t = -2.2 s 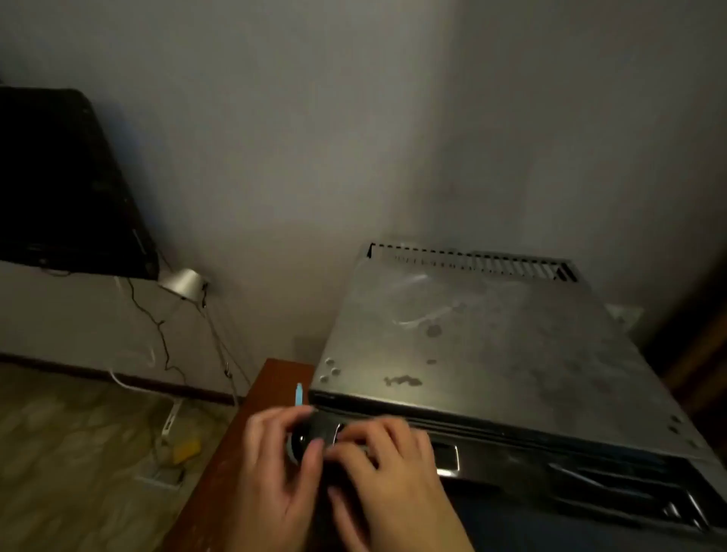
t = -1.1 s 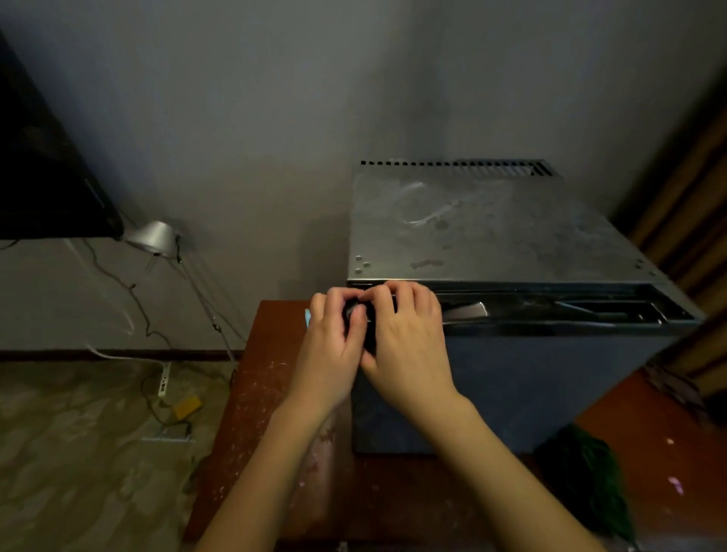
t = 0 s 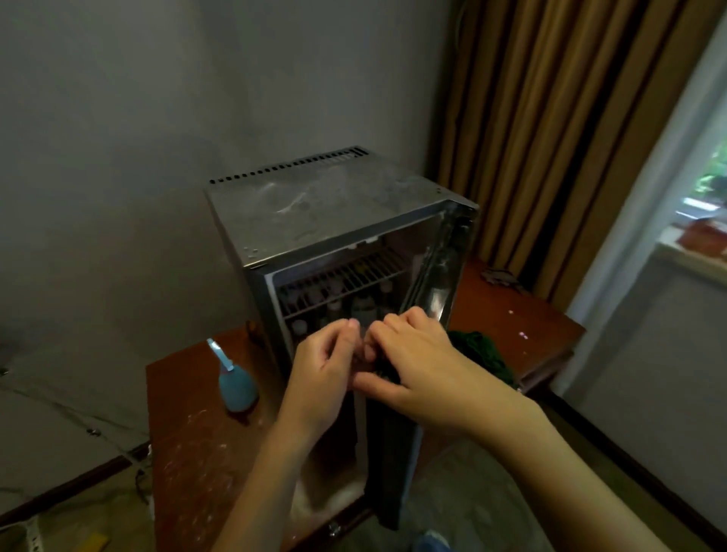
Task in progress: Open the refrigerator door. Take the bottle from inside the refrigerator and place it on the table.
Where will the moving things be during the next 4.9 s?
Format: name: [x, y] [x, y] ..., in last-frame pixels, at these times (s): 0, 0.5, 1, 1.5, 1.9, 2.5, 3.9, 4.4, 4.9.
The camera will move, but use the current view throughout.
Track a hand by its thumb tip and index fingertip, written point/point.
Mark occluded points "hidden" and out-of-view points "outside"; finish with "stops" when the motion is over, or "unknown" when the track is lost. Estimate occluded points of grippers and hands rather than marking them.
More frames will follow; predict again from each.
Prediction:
mini refrigerator door: [418, 370] [515, 389] [560, 363] [574, 342] [569, 336] [570, 329] [459, 343] stops
small clear bottle with white cap and pale label: [301, 339] [301, 339] [301, 339] [301, 339] [301, 339] [301, 339] [316, 345] [326, 367] [245, 436]
clear bottle with dark green label and white-green cap: [336, 316] [336, 316] [336, 316] [336, 316] [336, 316] [336, 316] [340, 334] [353, 342] [306, 396]
left hand: [360, 320]/[368, 354] [425, 349]/[430, 334] [439, 359]/[463, 332] [483, 364]/[499, 333] [486, 347]/[505, 332] [494, 352]/[512, 325] [327, 350]/[314, 323] [342, 371]/[325, 351] [279, 441]/[228, 423]
right hand: [343, 376]/[362, 357] [432, 383]/[418, 346] [495, 399]/[477, 378] [548, 356]/[538, 355] [561, 363]/[545, 352] [569, 346]/[559, 343] [328, 326]/[329, 312] [345, 363]/[349, 331] [303, 429]/[294, 383]

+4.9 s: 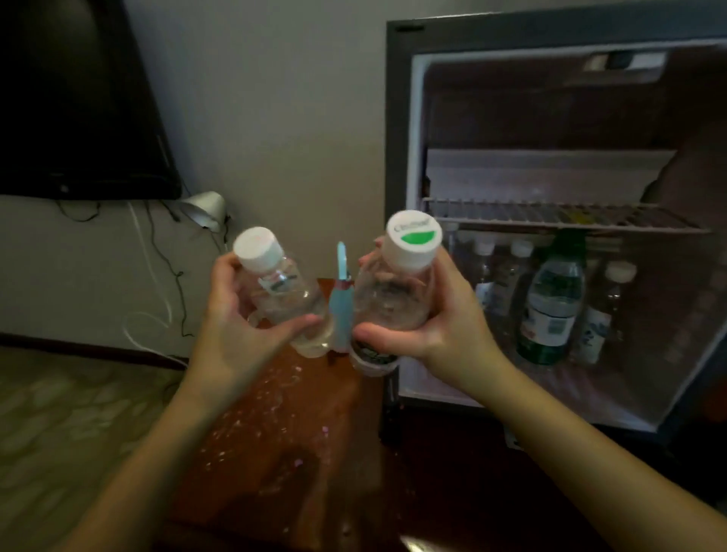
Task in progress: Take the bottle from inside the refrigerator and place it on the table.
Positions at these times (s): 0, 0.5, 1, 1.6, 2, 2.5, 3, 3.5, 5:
small clear bottle with white cap and pale label: [286, 294] [244, 312] [255, 308] [252, 308] [255, 300] stops
clear bottle with dark green label and white-green cap: [393, 294] [285, 288] [287, 300] [284, 296] [285, 286] stops
clear bottle with green cap: [552, 302] [552, 302] [552, 302] [552, 302] [552, 302] [552, 302] [548, 306] [524, 315] [202, 326]
clear bottle with white cap and calligraphy label: [600, 315] [600, 315] [600, 315] [600, 315] [600, 315] [600, 315] [600, 315] [594, 314] [286, 315]
left hand: [319, 328]/[273, 250] [265, 315]/[229, 287] [269, 312]/[241, 288] [259, 308]/[227, 282] [265, 265]/[260, 249] [573, 306]/[559, 274] [587, 313]/[550, 273] [555, 335]/[522, 296] [241, 336]/[210, 293]
right hand: [357, 322]/[381, 241] [249, 283]/[281, 245] [258, 292]/[286, 264] [264, 293]/[294, 259] [271, 282]/[275, 248] [563, 321]/[560, 306] [605, 305]/[621, 272] [584, 283]/[628, 252] [256, 304]/[267, 265]

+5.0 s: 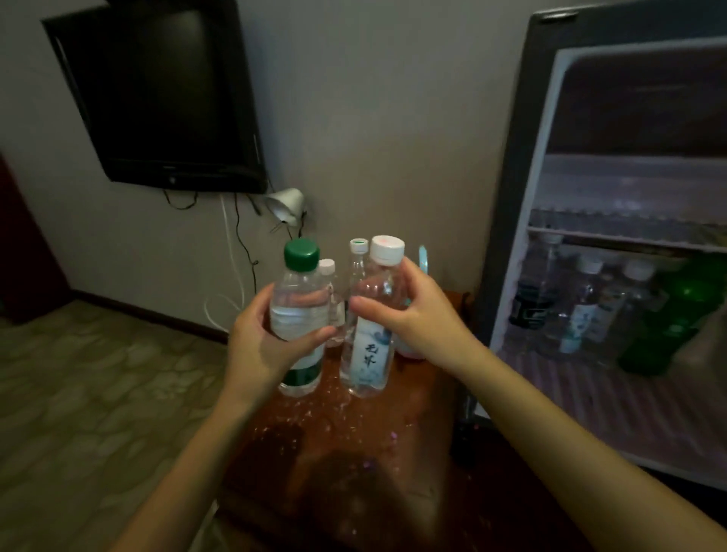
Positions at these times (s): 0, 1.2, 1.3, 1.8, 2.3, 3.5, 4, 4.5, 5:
clear bottle with green cap: [300, 319] [311, 313] [311, 313] [311, 313] [317, 302] stops
clear bottle with white cap and calligraphy label: [375, 316] [350, 323] [350, 324] [348, 326] [353, 318] stops
clear bottle with dark green label and white-green cap: [536, 285] [536, 285] [536, 285] [536, 285] [536, 285] [570, 345] [557, 363] [561, 364] [554, 381]
clear bottle with white cap and light blue label: [579, 305] [579, 305] [579, 305] [579, 305] [579, 305] [579, 305] [573, 305] [593, 321] [657, 352]
left hand: [335, 334]/[309, 288] [330, 306]/[312, 294] [329, 305]/[312, 294] [326, 341]/[300, 316] [449, 306]/[439, 266] [603, 320]/[596, 306] [593, 333]/[588, 330] [605, 331]/[593, 330] [599, 293]/[580, 317]
right hand: [353, 304]/[363, 265] [322, 316]/[351, 290] [321, 319]/[349, 293] [332, 337]/[357, 293] [462, 343]/[467, 303] [607, 312]/[616, 273] [562, 304]/[580, 273] [574, 321]/[594, 291] [634, 347]/[667, 285]

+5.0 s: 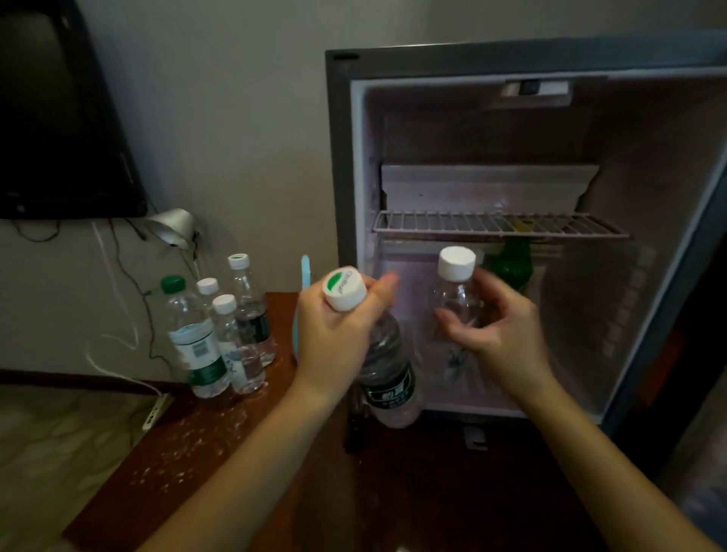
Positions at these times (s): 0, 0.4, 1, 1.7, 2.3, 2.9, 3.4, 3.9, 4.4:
clear bottle with dark green label and white-green cap: [377, 353] [169, 364] [160, 374] [177, 367] [185, 376] stops
clear bottle with white cap and light blue label: [456, 316] [277, 364] [220, 369] [224, 372] [229, 379] stops
small clear bottle with white cap and white label: [472, 287] [472, 287] [472, 287] [472, 287] [472, 287] [467, 288] [458, 301] [432, 344] [194, 351]
green soda bottle with yellow cap: [511, 267] [511, 267] [511, 267] [511, 267] [511, 267] [511, 267] [507, 281] [501, 329] [308, 350]
left hand: [397, 275]/[388, 297] [172, 258]/[170, 288] [178, 304]/[172, 318] [194, 305]/[182, 309] [356, 281]/[354, 274] [492, 299]/[462, 279] [477, 314]/[453, 284] [445, 363]/[424, 312] [229, 379]/[176, 311]
right hand: [434, 315]/[452, 263] [264, 342]/[264, 301] [195, 357]/[222, 320] [199, 363]/[231, 325] [393, 318]/[394, 297] [528, 313]/[543, 291] [484, 278]/[506, 272] [469, 350]/[502, 312] [281, 391]/[308, 315]

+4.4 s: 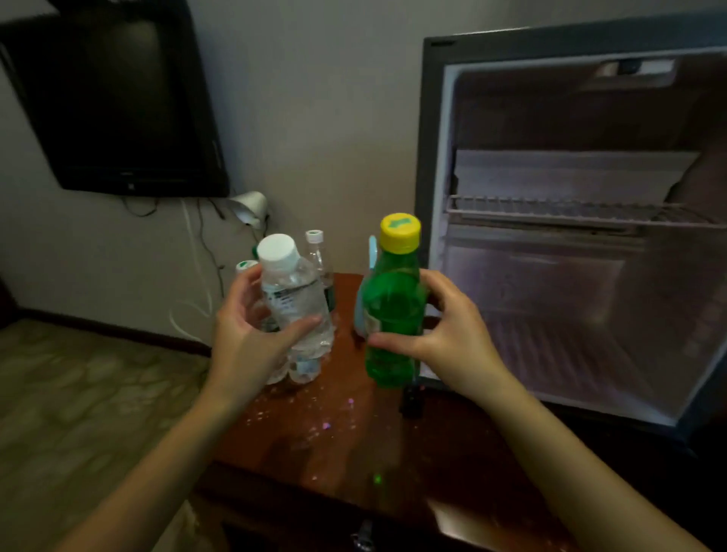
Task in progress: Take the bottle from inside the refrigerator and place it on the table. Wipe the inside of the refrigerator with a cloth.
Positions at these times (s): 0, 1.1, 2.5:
small clear bottle with white cap and white label: [295, 298] [236, 356] [241, 373]
green soda bottle with yellow cap: [394, 304] [280, 344] [281, 348]
left hand: [324, 323]/[281, 265] [255, 364]/[226, 329] outside
right hand: [367, 338]/[390, 278] [258, 356]/[287, 316] outside

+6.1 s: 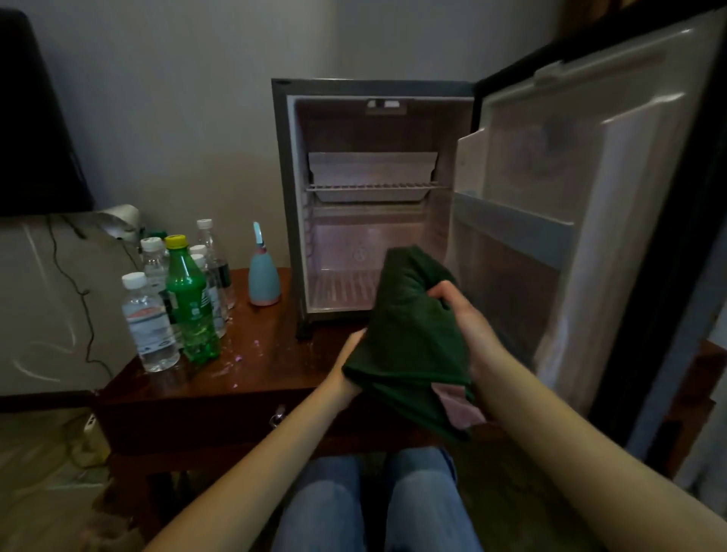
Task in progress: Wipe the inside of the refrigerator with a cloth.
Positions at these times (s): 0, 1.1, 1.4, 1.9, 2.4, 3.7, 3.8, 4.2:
dark green cloth: [415, 339] [342, 297] [334, 300] [332, 301] [343, 291] [345, 291] [353, 305] [361, 294]
left hand: [373, 340]/[392, 342] [320, 276]/[298, 251] [317, 274]/[298, 253] [317, 271]/[300, 246] [316, 269]/[302, 244] [316, 274]/[288, 257] stops
right hand: [425, 291]/[419, 301] [339, 310]/[328, 288] [331, 305]/[317, 294] [323, 311]/[315, 298] [326, 279]/[331, 279] [334, 269]/[339, 274] [338, 282]/[344, 286] [340, 275]/[348, 275]

